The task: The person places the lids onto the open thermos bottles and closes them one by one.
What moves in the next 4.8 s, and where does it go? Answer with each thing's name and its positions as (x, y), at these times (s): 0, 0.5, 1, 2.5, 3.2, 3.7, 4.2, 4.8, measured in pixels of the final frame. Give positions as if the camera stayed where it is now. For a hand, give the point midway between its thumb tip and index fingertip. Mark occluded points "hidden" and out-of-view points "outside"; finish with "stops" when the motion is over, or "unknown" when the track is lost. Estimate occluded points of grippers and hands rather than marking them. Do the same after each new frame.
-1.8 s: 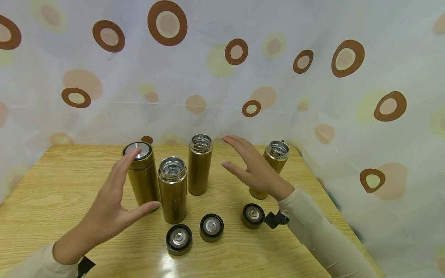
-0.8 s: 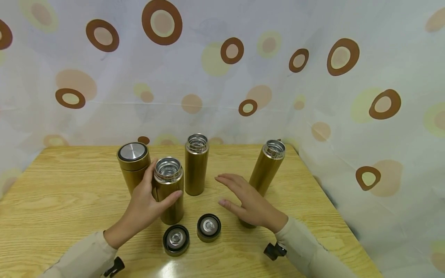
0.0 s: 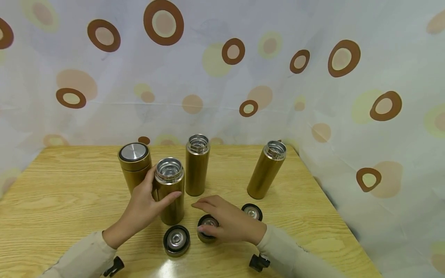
gold thermos lid with silver top: (177, 240) (177, 240) (176, 241) (178, 238) (186, 229) (190, 220) (199, 195) (204, 170)
right hand: (201, 212) (187, 233) (183, 237) (185, 237) (192, 224) (196, 213) (205, 186) (213, 161)

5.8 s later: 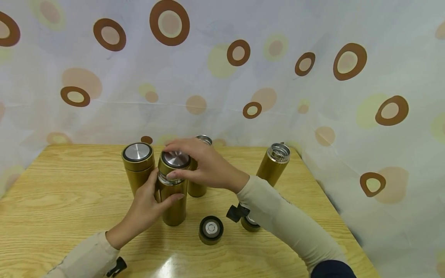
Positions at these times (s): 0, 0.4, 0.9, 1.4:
right hand: (174, 163) (170, 169) (171, 172) (173, 174)

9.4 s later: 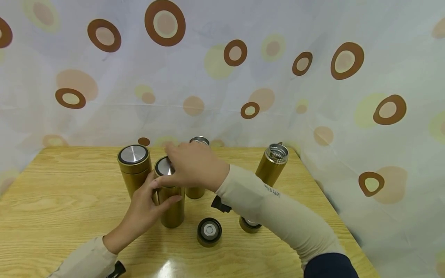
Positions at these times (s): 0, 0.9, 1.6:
right hand: (170, 170) (171, 175) (173, 158)

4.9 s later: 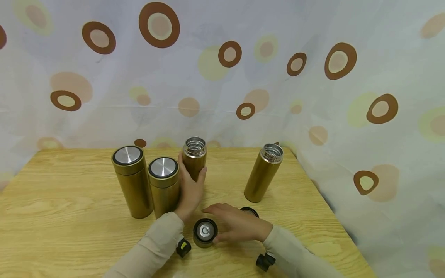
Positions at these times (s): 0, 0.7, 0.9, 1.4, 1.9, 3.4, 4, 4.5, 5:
gold thermos lid with silver top: (205, 232) (205, 232) (206, 234) (215, 228) (231, 197) (194, 140) stops
right hand: (213, 222) (211, 231) (211, 231) (219, 225) (234, 193) (194, 138) (195, 142) stops

